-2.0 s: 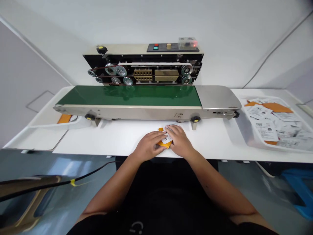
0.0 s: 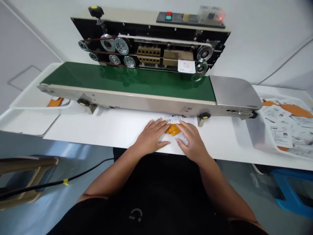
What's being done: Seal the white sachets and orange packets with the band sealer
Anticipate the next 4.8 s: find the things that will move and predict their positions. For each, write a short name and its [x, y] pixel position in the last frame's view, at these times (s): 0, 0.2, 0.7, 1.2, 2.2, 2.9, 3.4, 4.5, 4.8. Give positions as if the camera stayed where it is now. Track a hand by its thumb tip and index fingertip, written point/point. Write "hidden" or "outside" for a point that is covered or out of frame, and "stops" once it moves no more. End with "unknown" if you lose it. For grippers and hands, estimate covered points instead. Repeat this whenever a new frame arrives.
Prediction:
white sachet: [172, 120] [167, 127] [170, 130] [169, 137] [46, 56] stops
orange packet: [172, 130] [169, 137] [175, 134] [171, 136] [166, 143] [216, 67] [186, 67] stops
orange packet: hidden hidden [180, 127] [173, 126] [178, 132] [177, 144] [169, 144] [197, 69] [197, 69]
white sachet: hidden hidden hidden hidden [190, 134] [190, 134] [185, 140] [184, 134] [180, 148]
white sachet: hidden hidden hidden hidden hidden hidden hidden [165, 136] [166, 148]
left hand: [169, 144]/[171, 125] [169, 144]/[171, 125] [164, 135]/[167, 132] [164, 141]/[167, 131] [157, 140]/[160, 139] [167, 159]/[178, 146] [162, 141]/[165, 140] [168, 146]/[170, 131] [170, 160]/[175, 139]
right hand: [178, 139]/[176, 127] [174, 142]/[170, 131] [177, 138]/[173, 129] [180, 133]/[174, 133] [170, 149]/[166, 143] [219, 71]/[224, 71] [180, 143]/[175, 132] [206, 108]/[204, 101] [179, 155]/[176, 143]

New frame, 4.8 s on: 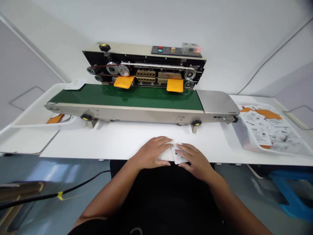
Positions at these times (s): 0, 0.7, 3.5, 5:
white sachet: [179, 154] [202, 97] hidden hidden
white sachet: [166, 154] hidden [114, 79] hidden
left hand: [171, 167]/[174, 146] [171, 169]/[174, 147] [169, 159]/[173, 148] [167, 152]/[172, 148]
right hand: [179, 162]/[175, 150] [207, 93]/[206, 88] [237, 119]/[237, 113] [296, 96]/outside

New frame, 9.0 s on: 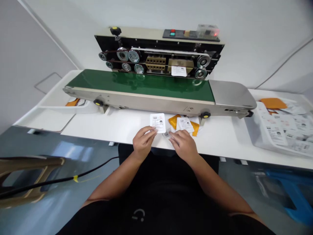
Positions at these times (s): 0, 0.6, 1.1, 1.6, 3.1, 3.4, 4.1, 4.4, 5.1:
white sachet: [157, 122] [220, 78] [193, 72] [193, 72] [193, 72] [193, 72] [193, 72] hidden hidden
white sachet: [169, 136] [173, 140] [162, 133] [173, 123] [165, 70] stops
white sachet: [185, 125] [185, 125] [185, 125] hidden [182, 131] [225, 72] [94, 61] stops
white sachet: hidden hidden hidden hidden [173, 132] [173, 132] [173, 131] [170, 130] [169, 127]
left hand: [154, 133]/[157, 131] [170, 151]/[176, 144] [157, 138]/[160, 136] [163, 143]/[165, 137] [170, 140]/[170, 127] [170, 141]/[170, 128] [169, 139]/[170, 128] [167, 137]/[168, 128] [166, 143]/[172, 140]
right hand: [171, 139]/[167, 134] [221, 83]/[220, 80] [200, 100]/[197, 97] [181, 120]/[179, 113] [191, 131]/[185, 128] [231, 86]/[234, 80] [179, 137]/[178, 127] [173, 139]/[172, 128] [172, 137]/[169, 125]

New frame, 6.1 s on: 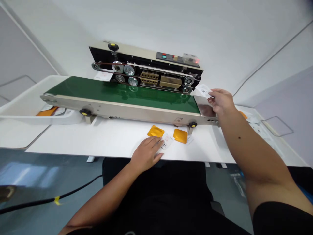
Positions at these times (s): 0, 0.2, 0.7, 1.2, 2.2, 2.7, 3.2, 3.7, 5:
white sachet: [203, 91] [203, 89] [197, 92] [199, 97] [174, 87] stops
orange packet: [156, 132] [156, 132] [156, 132] [156, 132] [159, 137] [154, 140] [154, 139] [151, 144] [113, 80]
white sachet: [166, 141] [166, 141] [166, 141] [166, 141] [167, 146] [166, 143] [165, 143] hidden [156, 152]
left hand: [162, 153]/[164, 142] [162, 153]/[164, 143] [162, 153]/[163, 143] [162, 153]/[164, 143] [162, 150]/[160, 136] [146, 137]/[148, 137] [153, 141]/[152, 137] [148, 145]/[153, 146] [156, 150]/[160, 142]
right hand: [208, 94]/[211, 91] [206, 93]/[212, 90] [202, 93]/[202, 92] [202, 92]/[205, 90] [164, 156]/[163, 140] [164, 151]/[166, 135] [167, 147]/[165, 138] [161, 151]/[159, 138] [155, 162]/[154, 143]

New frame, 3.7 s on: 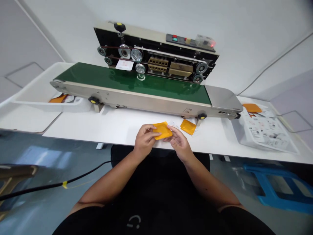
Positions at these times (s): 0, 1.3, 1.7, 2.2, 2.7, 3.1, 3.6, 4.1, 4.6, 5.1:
orange packet: [162, 131] [123, 58] [123, 58] [123, 58] [123, 58] [123, 58] [123, 58] [123, 58] hidden hidden
white sachet: hidden [162, 141] [167, 141] [165, 131] [207, 81] [194, 78] stops
white sachet: hidden [192, 120] [192, 120] [192, 120] [192, 120] [192, 120] [176, 140] [179, 142] [218, 110] [213, 82]
orange packet: [188, 127] [188, 127] [188, 127] [188, 127] [188, 127] [188, 127] [169, 140] [160, 134] stops
left hand: [155, 134]/[160, 135] [163, 139]/[167, 132] [167, 145]/[167, 138] [162, 137]/[158, 139] [161, 137]/[160, 135] [160, 137]/[160, 134] [172, 151]/[175, 133] [162, 135]/[163, 136] [162, 135]/[160, 139] [161, 135]/[160, 139]
right hand: [169, 140]/[166, 128] [161, 151]/[160, 132] [173, 142]/[171, 139] [168, 136]/[169, 138] [210, 84]/[212, 82] [206, 112]/[203, 109] [172, 152]/[169, 137] [178, 150]/[171, 148] [218, 107]/[218, 105] [215, 83]/[220, 82]

